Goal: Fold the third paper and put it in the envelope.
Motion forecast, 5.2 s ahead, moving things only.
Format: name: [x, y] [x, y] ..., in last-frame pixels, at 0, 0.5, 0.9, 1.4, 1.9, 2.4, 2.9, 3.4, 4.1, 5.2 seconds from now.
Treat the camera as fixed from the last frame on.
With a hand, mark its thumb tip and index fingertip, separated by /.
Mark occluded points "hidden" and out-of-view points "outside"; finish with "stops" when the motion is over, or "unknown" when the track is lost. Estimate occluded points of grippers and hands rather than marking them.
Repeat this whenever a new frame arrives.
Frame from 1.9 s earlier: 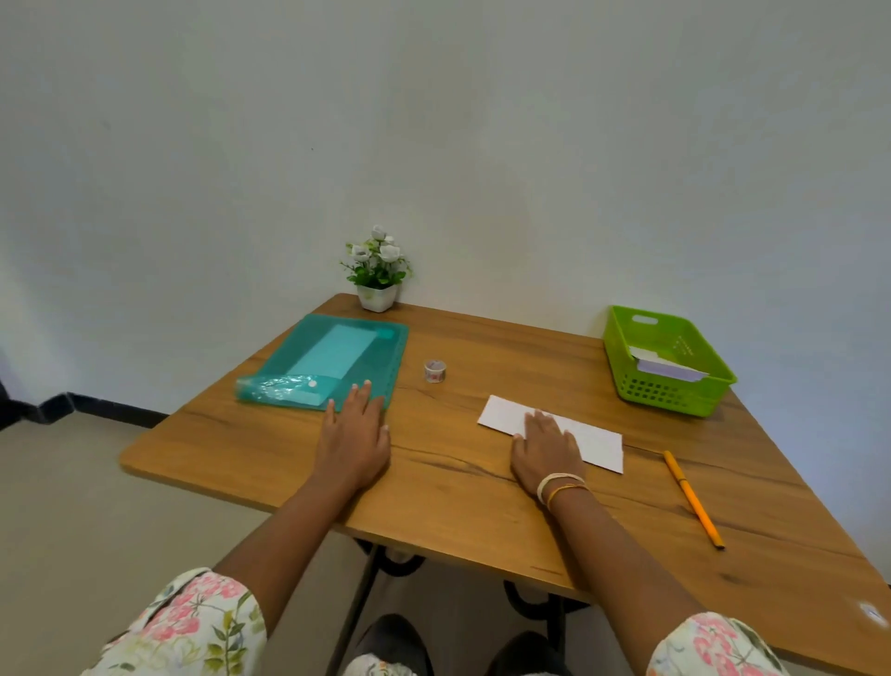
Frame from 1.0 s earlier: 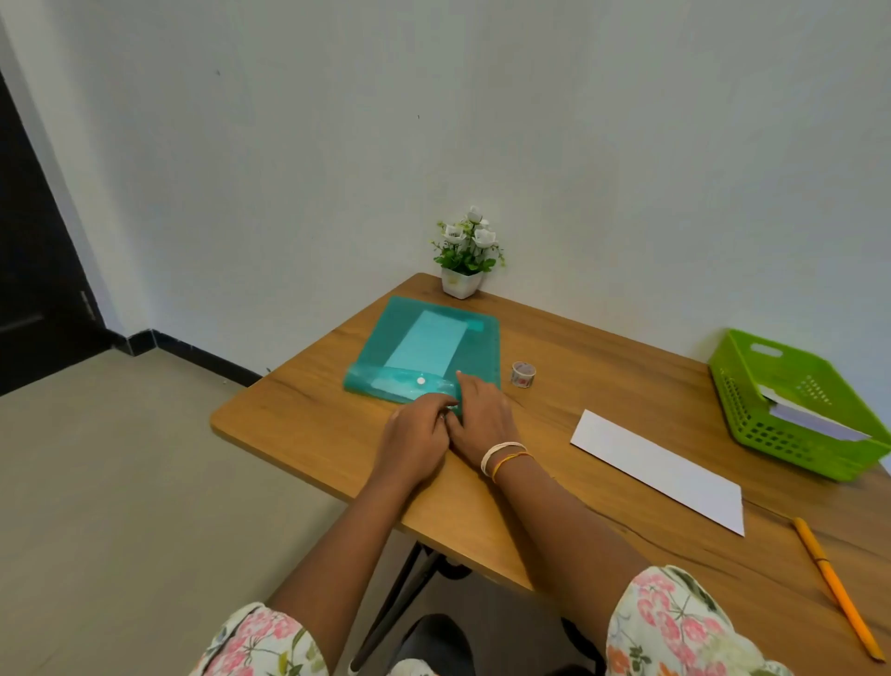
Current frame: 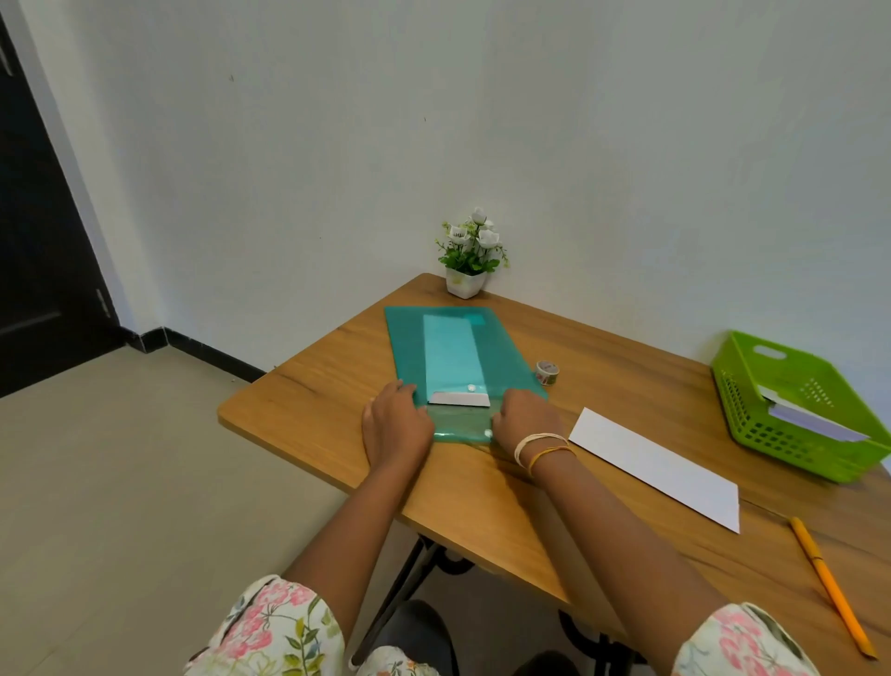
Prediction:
teal plastic folder: [457, 368] [454, 367] [445, 361] [451, 354] [447, 353] [427, 350] [420, 347] stops
white envelope: [454, 360] [448, 357] [472, 378] [566, 314] [592, 340] [564, 335] [534, 383] [538, 393] [533, 390] [548, 388]
left hand: [417, 405]/[409, 381] [407, 388]/[406, 384] [413, 399]/[417, 391] [436, 387]/[421, 400] [474, 425]/[480, 397] [453, 402]/[412, 376] [473, 414]/[477, 400] [497, 377]/[532, 393] [476, 377]/[528, 399] [484, 377]/[528, 390]
right hand: [498, 402]/[505, 406] [466, 402]/[470, 396] [490, 387]/[500, 383] [631, 279]/[631, 282] [656, 318]/[677, 277] [567, 367]/[553, 349] [548, 431]/[536, 419] [539, 450]/[539, 433] [524, 456]/[526, 452] [533, 460]/[530, 439]

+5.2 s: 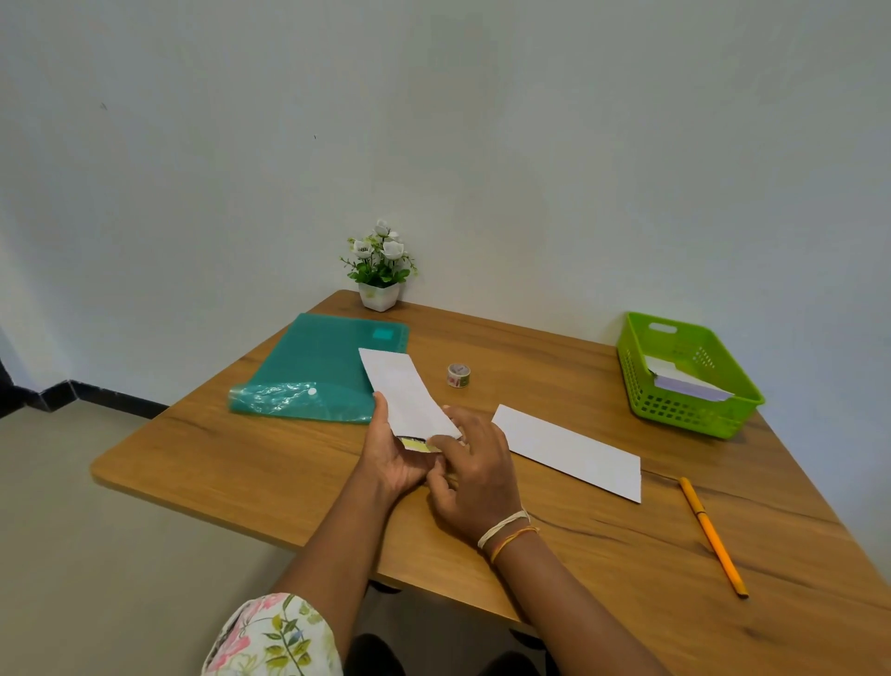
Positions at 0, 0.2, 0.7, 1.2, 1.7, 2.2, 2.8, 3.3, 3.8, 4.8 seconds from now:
folded white paper: [569, 452] [569, 452] [569, 452] [569, 452] [551, 451] [531, 461] [506, 504] [467, 505] [444, 463] [422, 449]
left hand: [385, 389]/[434, 396] [384, 394]/[437, 406] [433, 395]/[454, 402] [430, 403]/[435, 401] [425, 397]/[431, 400] [421, 398]/[427, 401] [417, 391]/[426, 401] [420, 390]/[427, 404] [418, 389]/[434, 405] [409, 391]/[433, 406]
right hand: [435, 467]/[432, 445] [429, 459]/[432, 453] [438, 464]/[436, 445] [409, 475]/[426, 414] [530, 452]/[572, 428] [511, 433]/[528, 438] [478, 499]/[469, 506] [440, 470]/[441, 476] [439, 460]/[450, 459] [428, 449]/[457, 442]

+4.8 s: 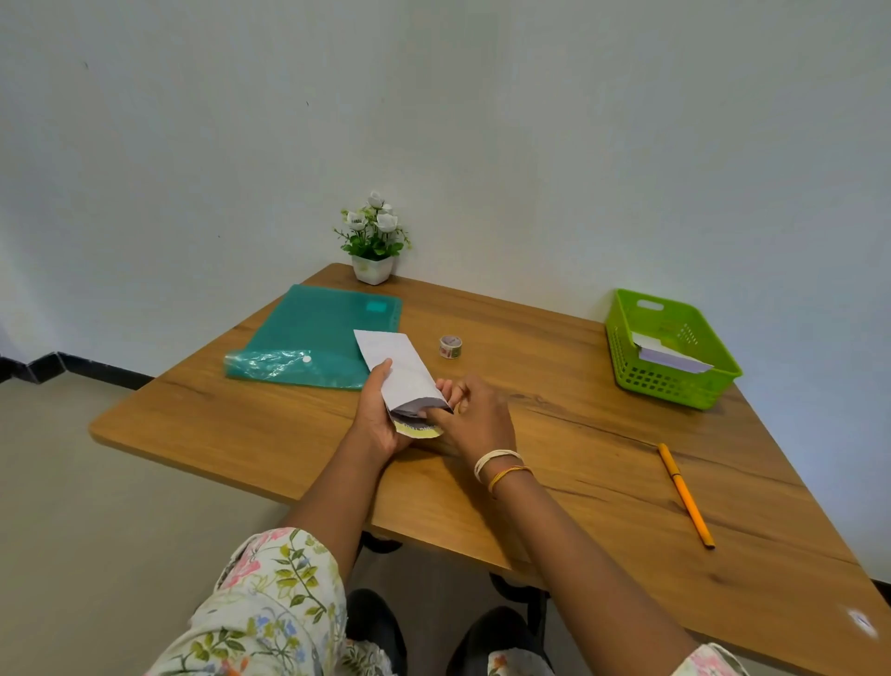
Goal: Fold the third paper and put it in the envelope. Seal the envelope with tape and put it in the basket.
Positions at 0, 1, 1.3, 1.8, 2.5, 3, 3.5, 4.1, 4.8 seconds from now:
white envelope: [398, 375] [495, 374] [520, 390] [511, 381] [511, 382] [508, 380] [519, 381] [496, 414] [498, 412]
left hand: [403, 358]/[425, 374] [478, 417]/[466, 376] [482, 412]/[485, 402] [505, 439]/[510, 414] [491, 430]/[498, 410] [499, 433]/[501, 403] [462, 386]/[469, 396] [412, 397]/[414, 375] [459, 401]/[447, 375]
right hand: [420, 413]/[449, 407] [492, 441]/[498, 437] [526, 431]/[525, 433] [528, 431]/[530, 409] [535, 431]/[535, 435] [505, 429]/[514, 429] [536, 400]/[539, 387] [498, 426]/[515, 405] [478, 379]/[480, 362]

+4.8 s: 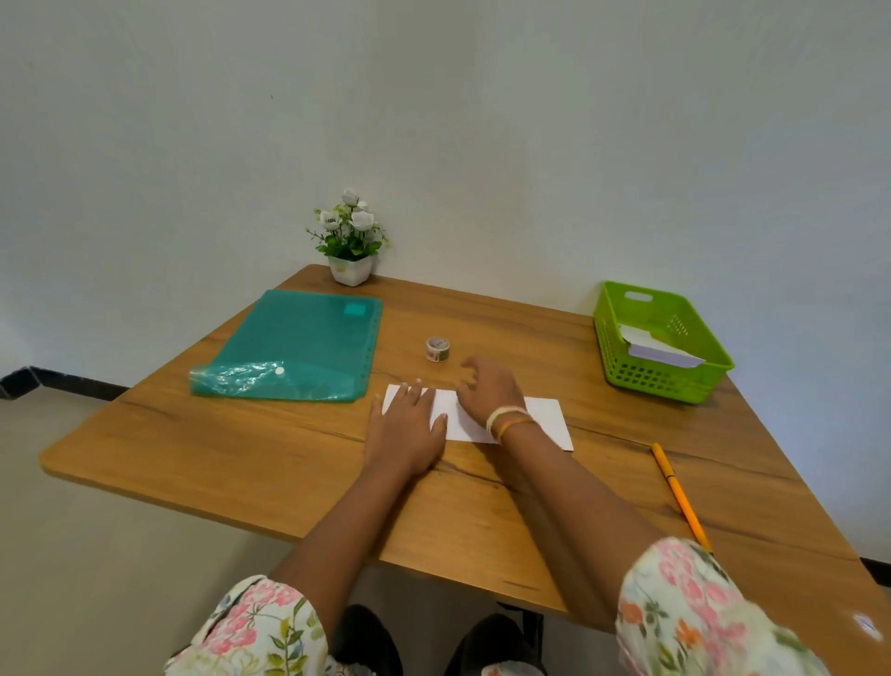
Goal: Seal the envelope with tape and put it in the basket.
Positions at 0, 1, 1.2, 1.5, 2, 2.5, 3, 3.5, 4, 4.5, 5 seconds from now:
small patterned tape roll: [437, 350] [438, 399] [438, 400] [430, 408] [425, 407] [421, 398] [427, 371] stops
small piece of patterned tape: hidden hidden hidden hidden hidden [458, 392] [481, 382] [516, 376] [558, 401] [552, 410] [552, 410]
left hand: [442, 409]/[429, 380] [428, 399]/[437, 380] [424, 398]/[436, 391] [415, 398]/[428, 388] [414, 398]/[423, 391] [409, 390]/[416, 391] [424, 360]/[414, 376] [502, 370]/[505, 369] [529, 385]/[529, 387] [545, 406]/[544, 399] [548, 410]/[556, 401]
right hand: [462, 383]/[463, 365] [448, 407]/[439, 404] [442, 410]/[442, 395] [439, 408]/[431, 389] [440, 405]/[441, 405] [469, 391]/[468, 390] [484, 385]/[489, 370] [518, 378]/[520, 383] [563, 395]/[550, 391] [555, 406]/[551, 406] [554, 404]/[550, 404]

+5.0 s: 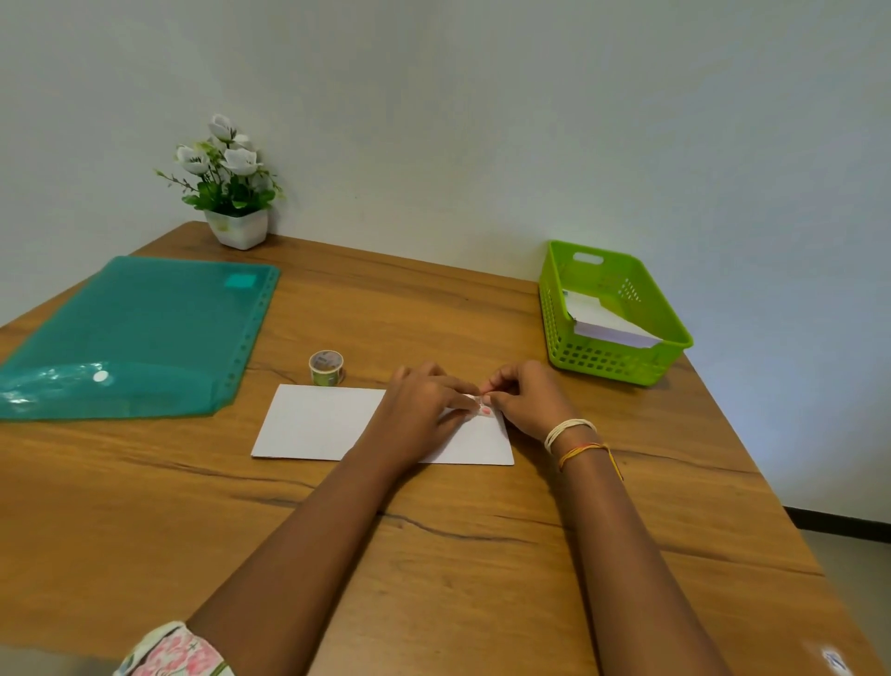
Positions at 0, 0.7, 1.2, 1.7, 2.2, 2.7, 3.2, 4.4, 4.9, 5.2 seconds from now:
white envelope: [383, 425] [383, 425] [383, 425] [383, 425] [383, 425] [380, 471] [432, 522] [595, 293] [616, 300] [607, 306]
small piece of patterned tape: [482, 407] [482, 403] [479, 402] [479, 402] [479, 402] [462, 395] [448, 395] [566, 206] hidden hidden
left hand: [476, 408]/[486, 396] [476, 415]/[480, 398] [474, 417]/[468, 389] [470, 412]/[468, 384] [466, 411]/[465, 387] [463, 439]/[424, 396] [452, 421]/[418, 404] [579, 365]/[564, 354] [596, 321]/[597, 308] [597, 305]/[592, 309]
right hand: [485, 397]/[479, 399] [489, 422]/[485, 405] [480, 430]/[483, 388] [485, 442]/[476, 402] [483, 440]/[485, 412] [491, 424]/[479, 395] [497, 426]/[500, 410] [608, 360]/[599, 340] [630, 314]/[645, 312] [643, 309]/[638, 328]

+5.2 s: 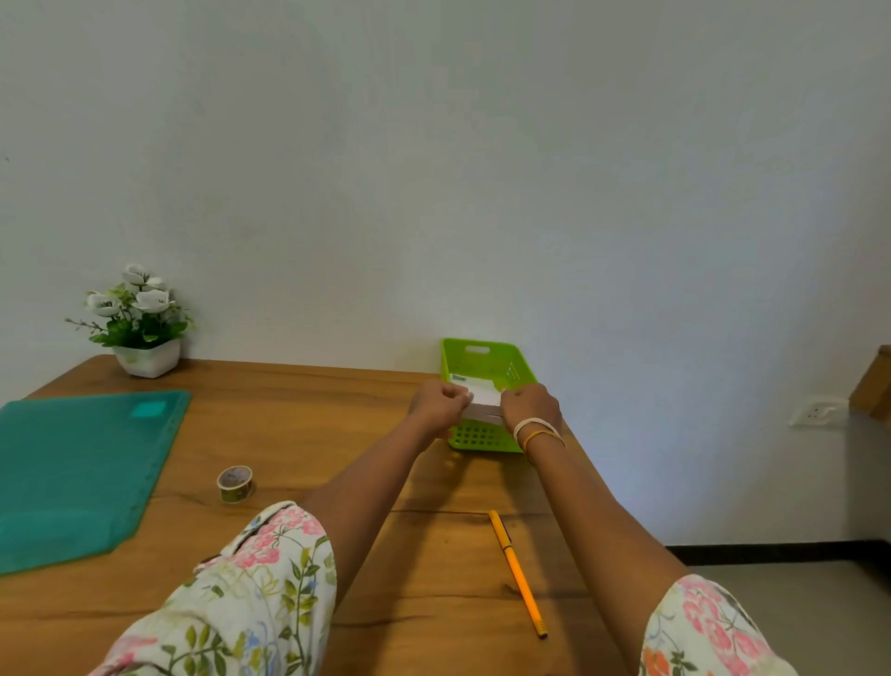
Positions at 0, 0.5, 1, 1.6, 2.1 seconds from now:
small patterned tape roll: [235, 484] [235, 484] [235, 484] [240, 481] [391, 475]
orange pen: [518, 573] [465, 549] [413, 526] [371, 504] [436, 470]
left hand: [470, 392]/[469, 395] [437, 469]/[439, 466] [322, 546]/[329, 539] [250, 496]/[212, 464] [394, 484]/[387, 456]
right hand: [507, 390]/[509, 405] [496, 488]/[522, 496] [424, 550]/[435, 527] [373, 508]/[387, 508] [434, 479]/[451, 482]

